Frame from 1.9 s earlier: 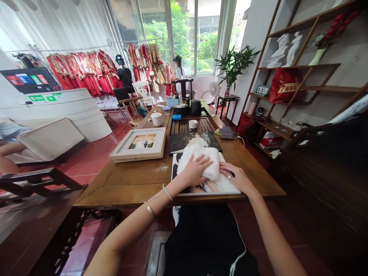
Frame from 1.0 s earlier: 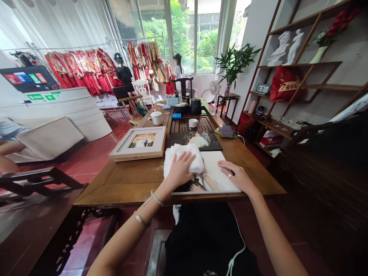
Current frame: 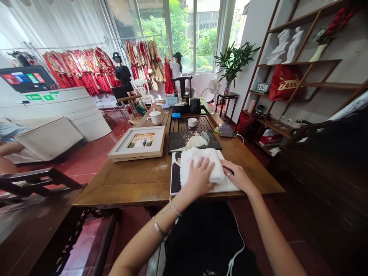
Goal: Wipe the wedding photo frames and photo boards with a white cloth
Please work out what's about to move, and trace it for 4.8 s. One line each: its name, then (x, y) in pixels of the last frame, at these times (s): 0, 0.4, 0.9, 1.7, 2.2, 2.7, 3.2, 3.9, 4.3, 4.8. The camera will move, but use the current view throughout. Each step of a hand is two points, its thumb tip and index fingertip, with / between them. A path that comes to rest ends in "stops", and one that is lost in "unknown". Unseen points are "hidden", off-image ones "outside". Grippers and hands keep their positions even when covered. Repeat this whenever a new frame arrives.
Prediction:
white cloth: (202, 167) (205, 152) (201, 161) (207, 173) (206, 152) (195, 176) (177, 176) (176, 166) (179, 189) (180, 158)
left hand: (210, 183)/(215, 164) (200, 160)/(216, 156) (203, 174)/(215, 164) (219, 189)/(219, 170) (207, 162)/(218, 157) (199, 194)/(212, 178) (181, 191)/(191, 170) (180, 181)/(189, 163) (183, 208)/(194, 181) (186, 169)/(191, 154)

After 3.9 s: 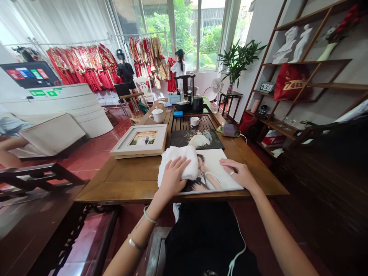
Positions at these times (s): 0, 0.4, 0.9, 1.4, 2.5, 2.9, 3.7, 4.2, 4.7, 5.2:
white cloth: (178, 165) (181, 187) (182, 156) (182, 168) (190, 157) (201, 190) (185, 157) (184, 188) (201, 159) (209, 151)
left hand: (182, 180)/(191, 161) (184, 206)/(196, 180) (189, 168)/(193, 153) (187, 182)/(195, 163) (198, 170)/(201, 155) (212, 209)/(215, 182) (193, 169)/(196, 153) (188, 207)/(198, 179) (204, 173)/(215, 159) (203, 159)/(217, 155)

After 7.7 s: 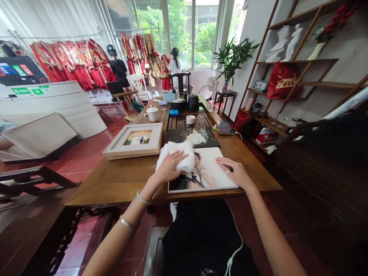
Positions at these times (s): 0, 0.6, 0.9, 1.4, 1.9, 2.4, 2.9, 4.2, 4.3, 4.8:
white cloth: (176, 158) (180, 165) (187, 184) (190, 163) (194, 154) (190, 183) (177, 163) (202, 166) (206, 176) (212, 185)
left hand: (179, 171)/(188, 156) (185, 179)/(194, 161) (197, 204)/(204, 178) (201, 180)/(202, 161) (205, 170)/(205, 155) (201, 206)/(206, 183) (188, 177)/(189, 161) (213, 184)/(215, 166) (217, 195)/(219, 173) (227, 205)/(221, 179)

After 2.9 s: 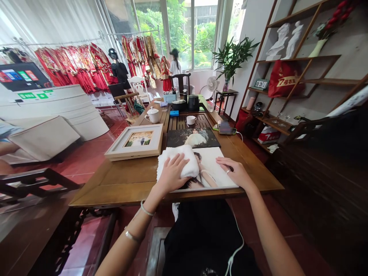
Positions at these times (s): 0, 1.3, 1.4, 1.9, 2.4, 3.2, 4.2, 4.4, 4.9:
white cloth: (178, 163) (203, 166) (206, 176) (212, 185) (178, 158) (177, 177) (178, 162) (179, 171) (179, 148)
left hand: (189, 178)/(190, 162) (213, 184)/(216, 166) (218, 195)/(219, 173) (228, 205)/(222, 179) (188, 169)/(188, 155) (184, 193)/(189, 171) (185, 177)/(189, 159) (184, 187)/(190, 166) (188, 159)/(188, 146)

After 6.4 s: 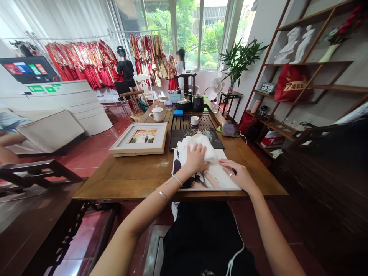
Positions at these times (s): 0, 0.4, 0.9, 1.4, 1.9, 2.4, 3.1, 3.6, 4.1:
white cloth: (197, 151) (204, 169) (211, 172) (209, 149) (198, 158) (179, 183) (180, 152) (180, 177) (183, 169)
left hand: (207, 163)/(207, 149) (218, 186)/(215, 164) (227, 188)/(219, 166) (204, 155)/(220, 153) (196, 169)/(208, 157) (178, 205)/(194, 178) (184, 164)/(190, 149) (183, 195)/(194, 172) (203, 190)/(195, 166)

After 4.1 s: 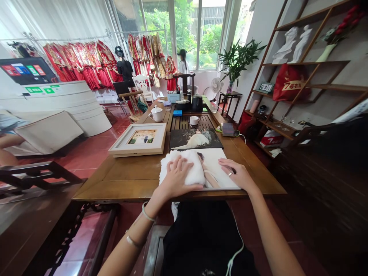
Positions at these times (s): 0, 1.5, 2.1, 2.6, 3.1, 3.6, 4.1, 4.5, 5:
white cloth: (182, 169) (187, 155) (193, 174) (199, 173) (200, 156) (206, 180) (206, 160) (211, 149) (192, 165)
left hand: (202, 190)/(194, 165) (195, 162)/(194, 147) (204, 188)/(203, 165) (210, 185)/(207, 162) (209, 166)/(209, 150) (219, 197)/(215, 168) (217, 171)/(212, 151) (211, 156)/(223, 151) (196, 178)/(206, 161)

